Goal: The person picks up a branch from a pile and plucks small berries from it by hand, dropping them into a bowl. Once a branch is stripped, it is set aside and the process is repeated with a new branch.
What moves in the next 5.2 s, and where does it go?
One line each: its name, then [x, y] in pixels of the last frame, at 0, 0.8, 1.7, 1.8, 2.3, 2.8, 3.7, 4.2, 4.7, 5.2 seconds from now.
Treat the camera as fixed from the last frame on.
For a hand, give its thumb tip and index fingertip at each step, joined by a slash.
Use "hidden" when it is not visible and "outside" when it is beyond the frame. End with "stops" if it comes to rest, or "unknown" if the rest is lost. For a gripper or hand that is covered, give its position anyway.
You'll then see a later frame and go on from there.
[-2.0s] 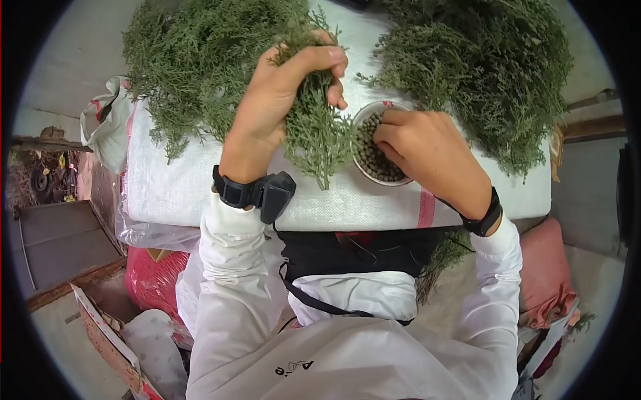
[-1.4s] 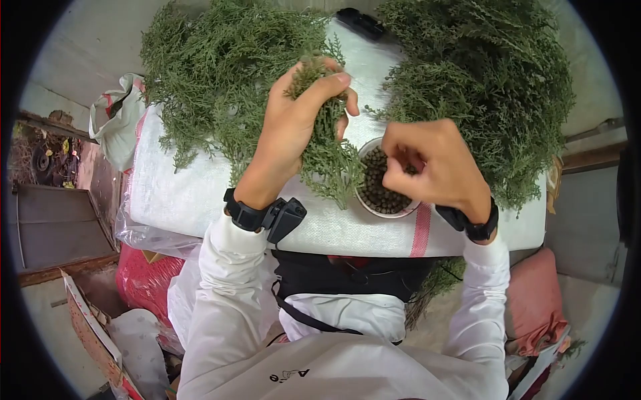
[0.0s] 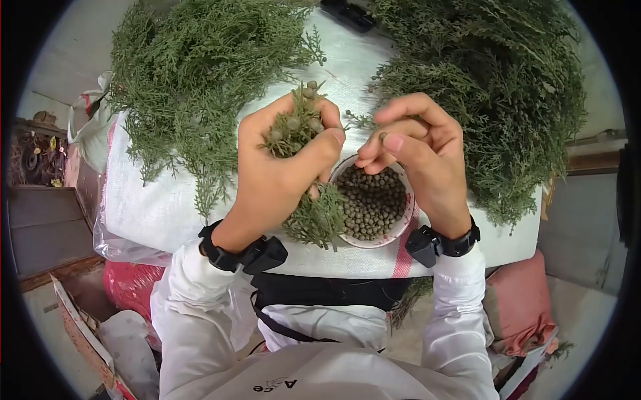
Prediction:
bunch of cypress sprigs with berries: [303, 160] [301, 160] [310, 160] [309, 157] [307, 158] [307, 160] [309, 157] [310, 157] [288, 142] [296, 130]
small round green berry: [383, 136] [358, 135] [353, 136] [353, 134] [354, 131] [353, 135] [353, 132] [354, 130] hidden hidden
left hand: [343, 130]/[339, 130] [343, 137]/[337, 135] [345, 136]/[339, 135] [345, 135]/[340, 132] [340, 132]/[339, 129] [341, 134]/[339, 131] [344, 132]/[341, 129] [347, 132]/[343, 129] [303, 101]/[306, 85] [301, 91]/[301, 64]
right hand: [392, 131]/[380, 118] [364, 141]/[358, 121] [362, 139]/[357, 124] [362, 138]/[356, 124] [363, 136]/[357, 121] [364, 141]/[358, 125] unknown

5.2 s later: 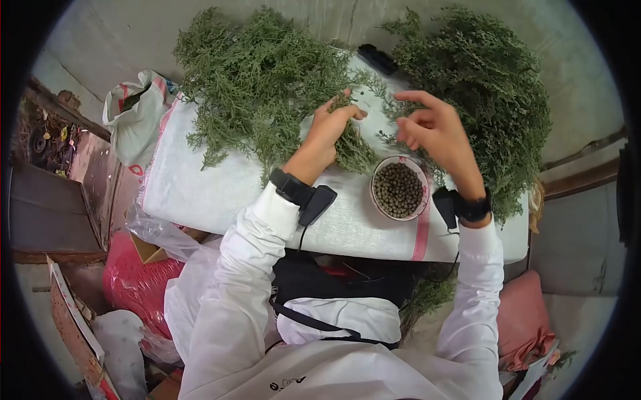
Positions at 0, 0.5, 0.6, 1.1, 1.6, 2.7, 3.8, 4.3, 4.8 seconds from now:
bunch of cypress sprigs with berries: [349, 138] [362, 154] [364, 157] [366, 158] [366, 159] [372, 161] stops
small green cypress sprig: [393, 115] [403, 141] [397, 154] [398, 157] [383, 156] hidden hidden hidden hidden
small round green berry: hidden hidden hidden hidden hidden [409, 125] [405, 134] stops
left hand: [359, 111]/[354, 94] [387, 111]/[391, 102] [391, 113]/[395, 106] [398, 118]/[394, 112] [391, 115]/[390, 114] [392, 125]/[390, 125] [399, 134]/[395, 130] stops
right hand: [402, 124]/[397, 100] [417, 172]/[416, 147] [412, 180]/[411, 154] [407, 193]/[409, 188] [411, 184]/[406, 177] [417, 124]/[403, 117] [409, 138]/[408, 127] stops

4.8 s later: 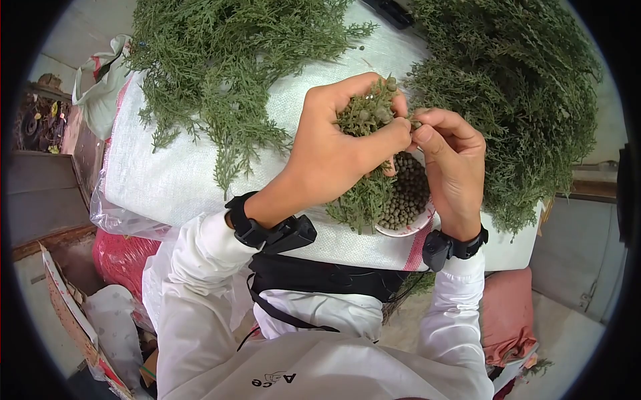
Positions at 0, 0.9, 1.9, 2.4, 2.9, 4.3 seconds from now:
left hand: [407, 125]/[404, 116] [411, 125]/[406, 115] [409, 122]/[404, 111] [408, 122]/[404, 111] [405, 122]/[403, 112] [401, 110]/[401, 112]
right hand: [421, 132]/[420, 114] [425, 127]/[423, 108] [426, 127]/[424, 109] [424, 125]/[422, 108] [420, 124]/[419, 106] [418, 123]/[408, 108]

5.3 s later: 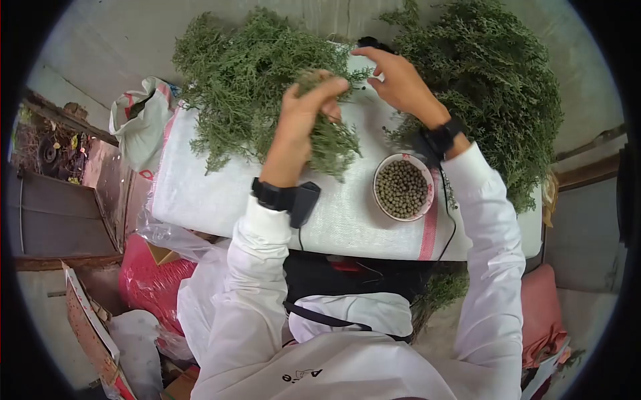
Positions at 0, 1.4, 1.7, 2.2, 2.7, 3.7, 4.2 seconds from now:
bunch of cypress sprigs with berries: [327, 130] [358, 172] [362, 166] [353, 156] [355, 145] [371, 147] [367, 150]
small green cypress sprig: [358, 78] [409, 141] [400, 150] [381, 148] [377, 141] hidden hidden
left hand: [334, 79]/[332, 81] [389, 129]/[387, 135] [396, 134]/[393, 138] [384, 120]/[391, 110] [382, 107]/[384, 107] [396, 131]/[392, 128] [389, 134]/[387, 132]
right hand: [367, 81]/[358, 60] [399, 161]/[396, 133] [399, 160]/[407, 126] [403, 201]/[398, 189] [409, 169]/[405, 165] [413, 141]/[418, 133] [413, 146]/[412, 134]

